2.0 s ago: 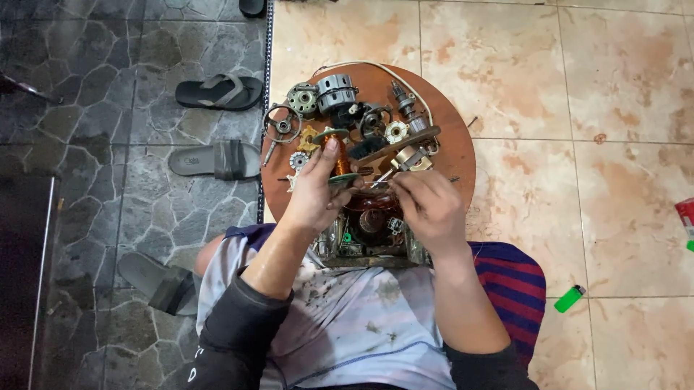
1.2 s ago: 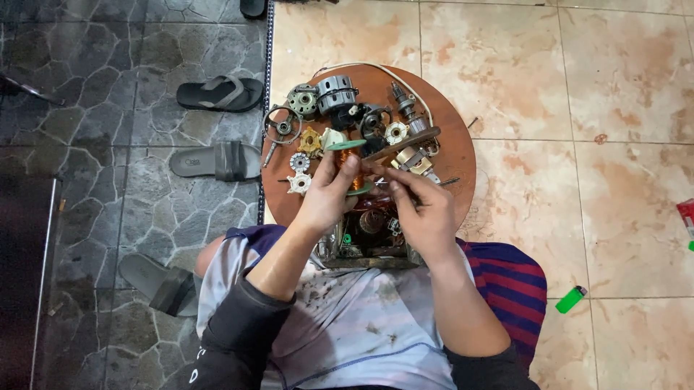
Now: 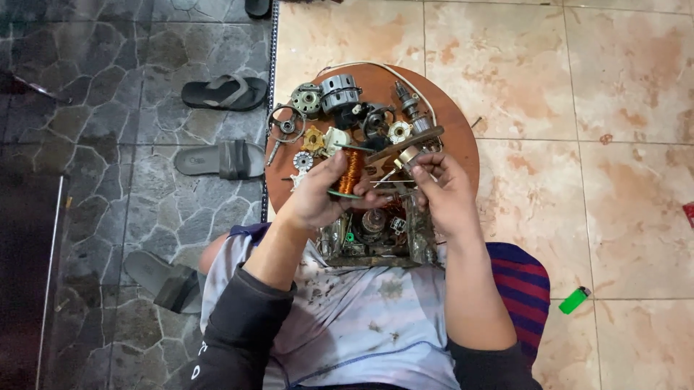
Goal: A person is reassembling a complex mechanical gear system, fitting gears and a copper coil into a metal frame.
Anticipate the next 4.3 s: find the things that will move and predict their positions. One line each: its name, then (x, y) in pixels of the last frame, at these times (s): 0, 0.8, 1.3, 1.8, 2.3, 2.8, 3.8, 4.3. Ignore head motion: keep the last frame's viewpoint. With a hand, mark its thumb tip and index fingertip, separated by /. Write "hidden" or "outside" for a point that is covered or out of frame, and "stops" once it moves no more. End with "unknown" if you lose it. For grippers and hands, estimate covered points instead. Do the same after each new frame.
green spool of copper wire: (350, 172) (337, 170) (322, 156) (319, 155) (317, 159) (339, 171) (362, 183) (356, 176)
left hand: (337, 150)/(360, 161) (333, 152)/(350, 156) (307, 135)/(331, 143) (310, 138)/(329, 143) (310, 140)/(324, 147) (327, 150)/(357, 159) (361, 159)/(374, 173) (339, 154)/(371, 166)
right hand: (418, 169)/(421, 162) (485, 184)/(481, 202) (523, 197)/(496, 187) (566, 169)/(514, 159) (523, 172)/(526, 175) (461, 178)/(462, 169) (492, 159)/(473, 164) (425, 175)/(416, 171)

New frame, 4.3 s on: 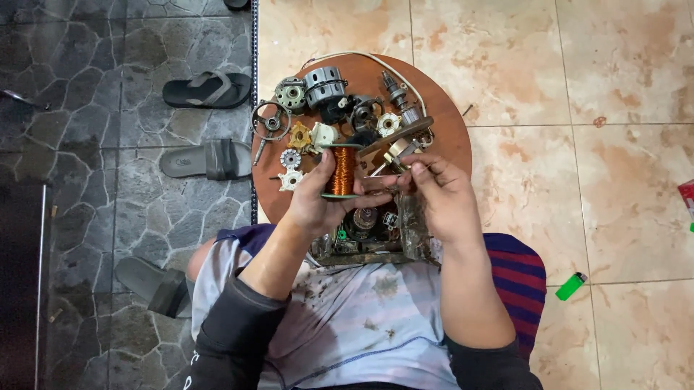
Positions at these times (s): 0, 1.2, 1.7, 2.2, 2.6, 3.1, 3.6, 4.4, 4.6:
green spool of copper wire: (343, 171) (264, 135) (264, 136) (250, 134) (319, 158) (313, 150) (317, 152) (278, 132) (282, 133)
left hand: (324, 149)/(359, 159) (234, 125)/(274, 124) (240, 120)/(270, 124) (223, 121)/(263, 123) (290, 135)/(334, 146) (287, 132)/(326, 138) (291, 135)/(329, 139) (249, 121)/(287, 116) (249, 121)/(291, 113)
right hand: (415, 166)/(406, 162) (496, 148)/(492, 148) (581, 62)/(573, 52) (523, 145)/(536, 94) (369, 210)/(371, 181) (441, 160)/(430, 163) (401, 198)/(384, 193) (416, 220)/(403, 217) (437, 186)/(430, 181)

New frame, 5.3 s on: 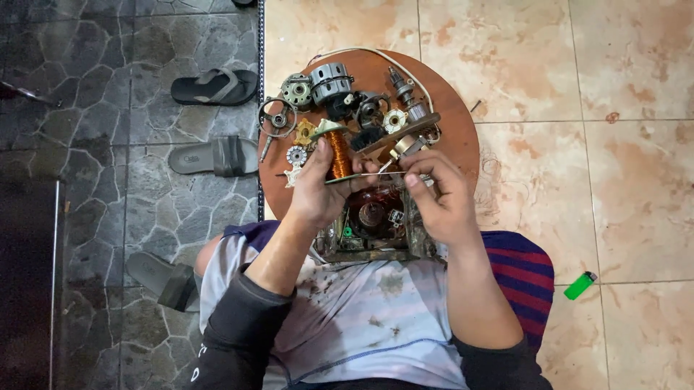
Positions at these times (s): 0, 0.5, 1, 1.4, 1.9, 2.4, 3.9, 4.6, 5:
green spool of copper wire: (338, 155) (338, 158) (277, 132) (339, 163) (373, 217) (354, 185) (374, 217) (361, 184) (362, 183)
left hand: (314, 138)/(345, 143) (314, 142)/(344, 150) (251, 120)/(287, 118) (321, 146)/(348, 143) (384, 229)/(380, 215) (371, 211)/(359, 172) (379, 213)/(380, 209) (361, 169)/(362, 167) (360, 170)/(361, 168)
right hand: (408, 174)/(407, 179) (393, 184)/(389, 170) (574, 145)/(604, 147) (447, 198)/(481, 150) (401, 193)/(395, 190) (393, 183)/(385, 184) (382, 192)/(379, 191) (520, 332)/(436, 377) (494, 307)/(416, 330)

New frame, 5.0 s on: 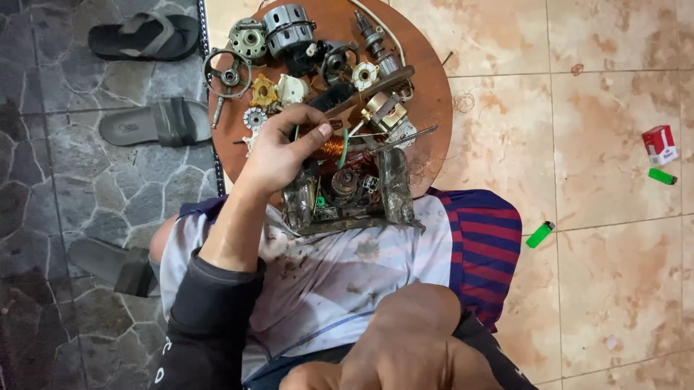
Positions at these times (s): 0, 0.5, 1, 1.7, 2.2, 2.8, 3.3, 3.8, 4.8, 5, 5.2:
green spool of copper wire: (330, 145) (313, 125) (312, 119) (313, 121) (313, 119) (310, 118) (320, 131) (355, 184) (347, 169) stops
left hand: (326, 130)/(327, 128) (307, 110)/(310, 108) (306, 104)/(309, 103) (307, 105)/(311, 109) (304, 103)/(309, 107) (299, 101)/(305, 107) (309, 113)/(314, 115) (364, 159)/(369, 153) (342, 139)/(346, 135) (340, 137)/(344, 135) (336, 135)/(345, 138)
right hand: (489, 290)/(406, 318) (492, 301)/(405, 312) (338, 198)/(324, 180) (343, 196)/(335, 181) (356, 193)/(356, 186) (380, 137)/(378, 132) (396, 146)/(389, 138) (380, 134)/(368, 130) (373, 136)/(361, 117) (369, 145)/(362, 122) (370, 142)/(361, 137)

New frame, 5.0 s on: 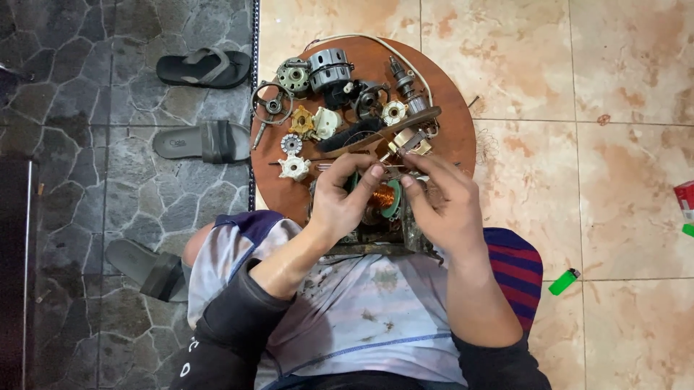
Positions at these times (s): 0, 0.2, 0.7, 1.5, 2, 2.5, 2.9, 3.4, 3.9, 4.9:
green spool of copper wire: (382, 196) (380, 199) (381, 197) (385, 209) (380, 216) (383, 213) (383, 209) (383, 205) (382, 199) (383, 198)
left hand: (379, 167)/(383, 166) (376, 164)/(383, 169) (381, 168)/(384, 169) (386, 174)/(389, 175) (389, 170)/(392, 188) (393, 179)/(396, 174) (390, 172)/(395, 165) (383, 165)/(390, 168) (376, 167)/(380, 175) (381, 169)/(382, 175)
right hand: (405, 176)/(401, 155) (406, 173)/(398, 169) (399, 177)/(399, 172) (403, 177)/(399, 174) (407, 171)/(399, 172) (411, 167)/(405, 167) (402, 172)/(400, 173) (403, 171)/(398, 174) (399, 169)/(396, 163) (401, 175)/(394, 176)

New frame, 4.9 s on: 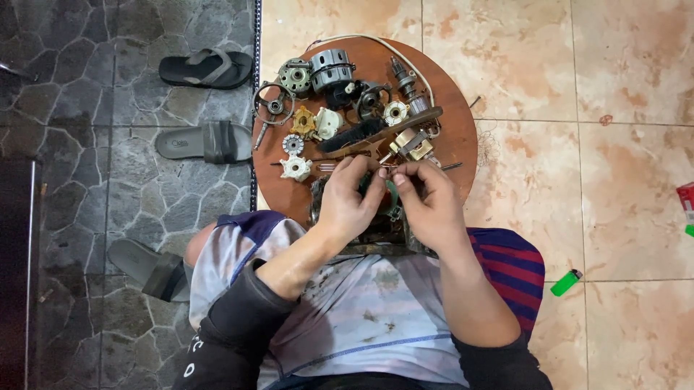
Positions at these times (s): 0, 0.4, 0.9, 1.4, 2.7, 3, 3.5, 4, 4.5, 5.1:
green spool of copper wire: (383, 198) (385, 199) (381, 202) (380, 200) (377, 212) (376, 208) (376, 212) (378, 215) (378, 224) (369, 210)
left hand: (381, 169)/(382, 176) (382, 172)/(382, 176) (384, 178)/(381, 184) (377, 174)/(375, 178) (389, 177)/(390, 181) (382, 175)/(388, 176) (385, 181)/(389, 182) (392, 185)/(393, 180) (388, 202)/(392, 203) (378, 179)/(381, 180)
right hand: (401, 175)/(394, 177) (399, 177)/(396, 177) (405, 169)/(401, 169) (409, 170)/(415, 164) (414, 175)/(412, 171) (407, 187)/(408, 189) (400, 191)/(398, 177) (419, 169)/(417, 165) (422, 159)/(424, 156) (491, 154)/(488, 155)

